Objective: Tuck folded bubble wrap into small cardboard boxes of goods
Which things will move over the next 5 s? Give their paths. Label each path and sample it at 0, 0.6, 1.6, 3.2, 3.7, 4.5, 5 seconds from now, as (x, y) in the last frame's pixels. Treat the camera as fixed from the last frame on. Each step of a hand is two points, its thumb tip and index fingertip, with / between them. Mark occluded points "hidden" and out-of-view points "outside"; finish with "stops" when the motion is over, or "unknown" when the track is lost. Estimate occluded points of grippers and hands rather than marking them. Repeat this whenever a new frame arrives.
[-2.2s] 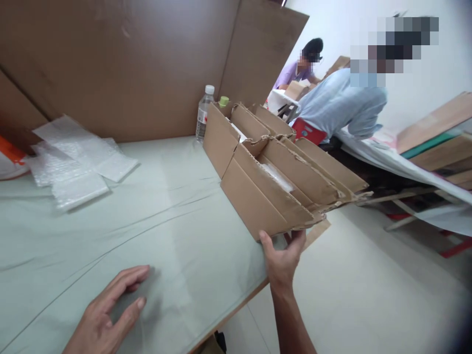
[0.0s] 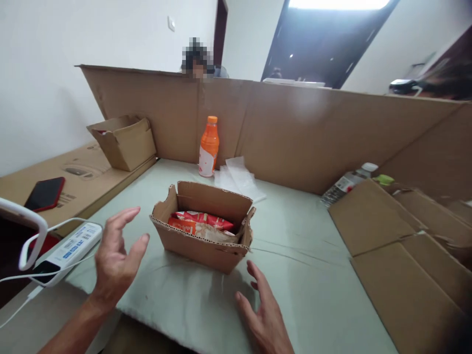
small cardboard box with red snack packets: (203, 228) (200, 224) (207, 225) (200, 228) (203, 223) (207, 215) (223, 198)
bubble wrap sheet: (245, 179) (245, 179) (245, 179) (245, 179) (242, 179) (262, 212) (267, 227)
left hand: (147, 233)/(138, 209) (170, 252)/(170, 235) (179, 243)/(169, 219) (170, 252)/(163, 255) unknown
right hand: (242, 288)/(248, 262) (225, 283)/(231, 254) (223, 286)/(227, 252) (240, 282)/(236, 259) (255, 202)/(250, 200) (237, 267)/(238, 246) (282, 242)/(266, 227)

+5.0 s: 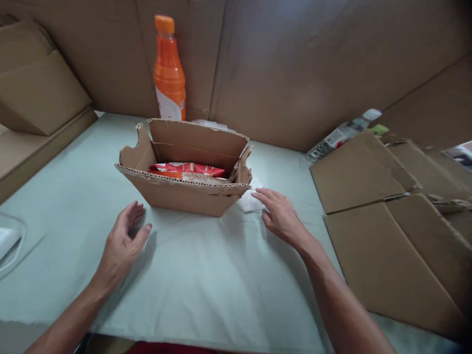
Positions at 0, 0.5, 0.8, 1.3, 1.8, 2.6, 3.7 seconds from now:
bubble wrap sheet: (251, 197) (238, 258) (235, 271) (235, 267) (233, 277) (229, 264) (231, 140)
left hand: (151, 223)/(138, 201) (213, 304)/(226, 277) (212, 285)/(218, 260) (209, 293)/(222, 278) (206, 296)/(218, 281) (198, 287)/(207, 260) (148, 195)/(157, 163)
right hand: (266, 209)/(250, 195) (245, 294)/(234, 298) (251, 304)/(245, 292) (244, 304)/(238, 286) (239, 300)/(232, 286) (239, 271)/(239, 252) (253, 155)/(250, 149)

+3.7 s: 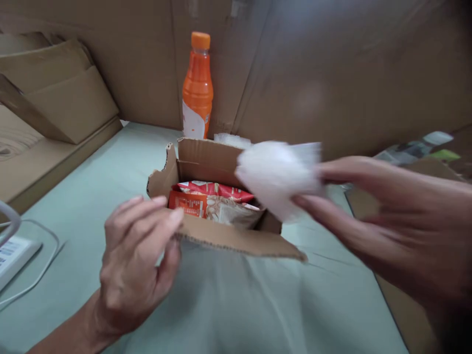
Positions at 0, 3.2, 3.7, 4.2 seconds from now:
small cardboard box with red snack packets: (218, 202) (365, 206) stops
left hand: (170, 231)/(189, 205) (311, 275)/(320, 267) (240, 327)/(251, 309) (150, 162)/(157, 144)
right hand: (309, 199)/(298, 185) (341, 268)/(335, 258) unknown

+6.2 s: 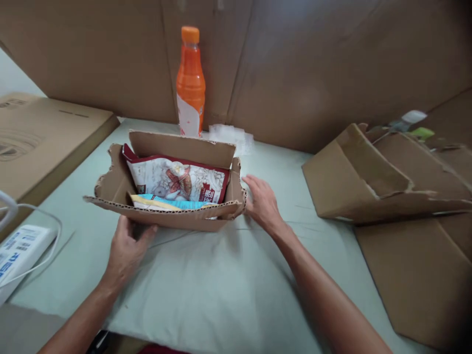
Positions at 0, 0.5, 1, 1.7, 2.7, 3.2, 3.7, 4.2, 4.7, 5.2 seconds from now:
small cardboard box with white and maroon packet: (176, 185) (173, 181) (173, 194) (173, 194) (173, 194) (173, 194) (166, 184) (183, 186) (280, 250) (303, 268)
bubble wrap sheet: (240, 169) (247, 214) (239, 265) (236, 267) (229, 287) (308, 245) (201, 186) (255, 243) stops
left hand: (156, 223)/(143, 214) (152, 226)/(133, 206) (222, 304)/(233, 279) (220, 292)/(229, 273) (214, 303)/(208, 255) (153, 249)/(137, 222) (127, 224)/(125, 204) (144, 209)/(133, 186) (203, 268)/(202, 234) (235, 270)/(232, 234)
right hand: (242, 193)/(238, 178) (271, 245)/(261, 243) (263, 304)/(254, 297) (260, 314)/(252, 298) (240, 318)/(235, 300) (293, 273)/(291, 257) (178, 186)/(181, 190) (226, 221)/(229, 197) (306, 308)/(309, 289) (333, 350)/(347, 323)

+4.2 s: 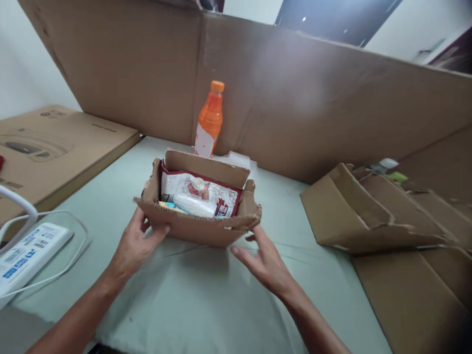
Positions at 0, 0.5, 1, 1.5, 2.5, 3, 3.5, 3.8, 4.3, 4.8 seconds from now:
small cardboard box with white and maroon packet: (201, 202) (286, 269) (307, 288) outside (447, 340) stops
bubble wrap sheet: (195, 205) (195, 205) (195, 205) hidden hidden hidden hidden (449, 302) (315, 329) outside
left hand: (166, 218)/(156, 196) (216, 281)/(214, 248) (246, 286)/(241, 251) (346, 350)/(341, 296) outside/(318, 351) (291, 313)/(303, 311) (288, 321)/(301, 323) (327, 329)/(333, 316) (401, 352)/(340, 292) outside/(363, 346)
right hand: (238, 237)/(240, 216) (310, 332)/(312, 313) outside/(349, 352) outside outside unknown

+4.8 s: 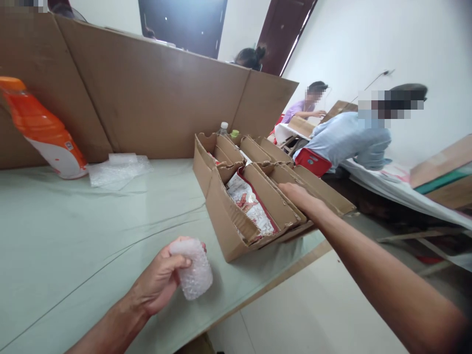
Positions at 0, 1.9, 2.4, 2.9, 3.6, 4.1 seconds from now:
bubble wrap sheet: (192, 267) (92, 160) stops
bubble wrap sheet: hidden hidden hidden hidden (167, 193) (162, 208)
left hand: (194, 261)/(196, 245) (135, 213)/(137, 206) (136, 213)/(137, 209) (136, 214)/(137, 210) (169, 198)/(173, 193) (162, 211)/(162, 204)

